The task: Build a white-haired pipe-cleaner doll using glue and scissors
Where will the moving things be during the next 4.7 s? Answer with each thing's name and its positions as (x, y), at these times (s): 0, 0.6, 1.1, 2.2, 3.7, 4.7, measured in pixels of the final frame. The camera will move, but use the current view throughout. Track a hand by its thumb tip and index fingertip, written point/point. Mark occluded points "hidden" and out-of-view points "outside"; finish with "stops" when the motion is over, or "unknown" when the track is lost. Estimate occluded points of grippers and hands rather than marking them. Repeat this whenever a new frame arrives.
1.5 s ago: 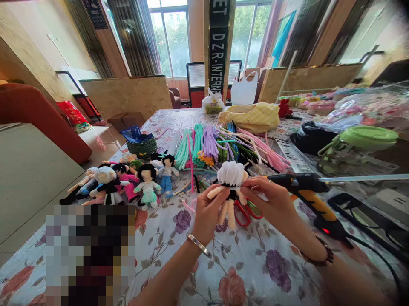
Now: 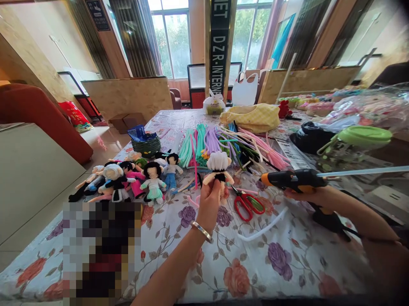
white-haired pipe-cleaner doll: (219, 177) (223, 176) (221, 177) (221, 176) (228, 172) (229, 171)
left hand: (223, 178)/(223, 178) (226, 179)/(226, 175) (208, 172)/(222, 176) (210, 177)/(217, 172) (225, 178)/(224, 171) (224, 178)/(225, 172)

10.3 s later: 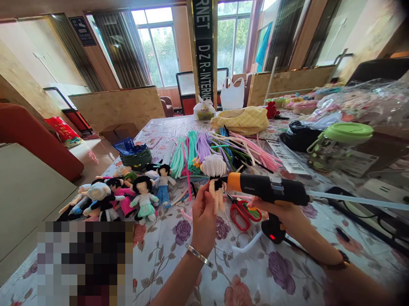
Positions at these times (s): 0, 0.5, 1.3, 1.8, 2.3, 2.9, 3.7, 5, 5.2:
white-haired pipe-cleaner doll: (217, 182) (216, 182) (209, 181) (211, 182) (212, 183) (214, 184) (226, 189) (225, 195) (226, 196)
black and orange hot glue gun: (272, 193) (271, 193) (302, 181) (293, 187) stops
white pipe cleaner: (254, 241) (254, 241) (254, 241) (254, 241) (254, 241) (254, 224) (238, 195) stops
left hand: (209, 190)/(212, 181) (209, 189)/(211, 181) (202, 188)/(206, 184) (206, 187)/(207, 186) (206, 189)/(210, 187) (209, 188)/(212, 186) (220, 192)/(223, 188) (232, 198)/(229, 198) (233, 199)/(228, 200)
right hand: (253, 202)/(252, 203) (253, 204)/(251, 203) (278, 189)/(275, 186) (279, 193)/(276, 188) unknown

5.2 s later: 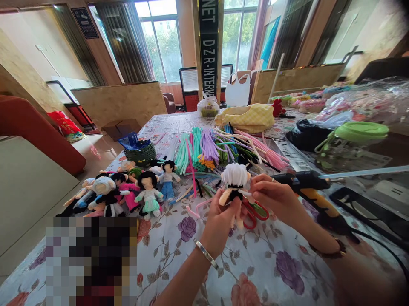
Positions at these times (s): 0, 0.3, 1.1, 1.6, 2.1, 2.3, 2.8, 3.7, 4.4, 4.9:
white pipe cleaner: (247, 196) (247, 193) (242, 194) (241, 195) (240, 196) (241, 197) (240, 196) (237, 204) (243, 196) (243, 196)
left hand: (243, 197)/(236, 197) (245, 200)/(238, 202) (240, 196)/(235, 203) (238, 195)/(233, 203) (240, 197)/(235, 204) (237, 196)/(234, 206) (231, 192)/(231, 202) (226, 190)/(230, 200) (231, 192)/(234, 203) (233, 193)/(237, 204)
right hand: (251, 194)/(251, 197) (251, 193)/(251, 198) (247, 193)/(251, 201) (246, 196)/(250, 201) (247, 198)/(252, 203) (246, 198)/(253, 205) (246, 201)/(244, 201) (244, 215)/(235, 200) (250, 204)/(248, 207) (253, 202)/(244, 204)

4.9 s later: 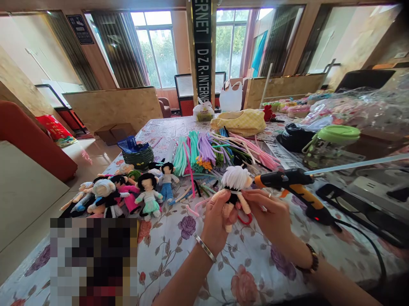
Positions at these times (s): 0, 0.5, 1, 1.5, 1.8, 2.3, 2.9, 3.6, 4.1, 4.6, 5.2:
white-haired pipe-cleaner doll: (233, 195) (231, 193) (235, 194) (234, 194) (235, 193) (233, 195) (242, 196) (240, 202) (238, 198) (233, 196) (231, 198)
white pipe cleaner: (239, 192) (235, 191) (238, 192) (238, 192) (238, 192) (237, 193) (245, 193) hidden hidden hidden (269, 235)
left hand: (230, 189)/(233, 199) (229, 189)/(230, 200) (234, 192)/(230, 202) (234, 192)/(229, 203) (234, 192)/(231, 202) (230, 190)/(228, 199) (244, 198)/(244, 198) (241, 198)/(240, 201) (240, 195)/(237, 202) (235, 194)/(234, 195) (235, 193)/(235, 196)
right hand: (248, 197)/(240, 199) (241, 203)/(233, 200) (243, 194)/(239, 203) (240, 194)/(234, 195) (241, 193)/(238, 199) (238, 194)/(238, 203) (248, 192)/(250, 201) (246, 195)/(244, 198) (245, 197)/(238, 198) (242, 195)/(239, 182) (254, 202)/(238, 193)

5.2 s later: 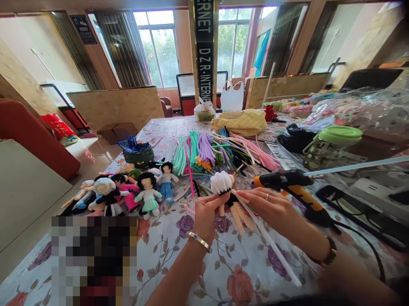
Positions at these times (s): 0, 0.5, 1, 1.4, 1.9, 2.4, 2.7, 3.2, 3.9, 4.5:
white-haired pipe-cleaner doll: (229, 198) (231, 202) (232, 203) (232, 203) (234, 204) (239, 206) (239, 205) (238, 207) (238, 206) (240, 213)
white pipe cleaner: (265, 235) (262, 240) (264, 242) (281, 220) (269, 239) (279, 245) (272, 245) (261, 251) (240, 179) (248, 179)
left hand: (233, 193)/(232, 197) (235, 195)/(234, 207) (238, 198)/(236, 204) (237, 198)/(235, 202) (240, 199)/(236, 214) (242, 202)/(239, 211) (241, 201)/(239, 209) (243, 204)/(241, 220) (241, 202)/(241, 214) (245, 207)/(243, 215)
right hand: (251, 203)/(236, 193) (251, 207)/(236, 199) (249, 205)/(239, 204) (247, 201)/(238, 199) (251, 202)/(240, 201) (255, 199)/(246, 202) (257, 203)/(243, 201) (255, 201)/(246, 206) (246, 198)/(242, 203) (252, 202)/(233, 206)

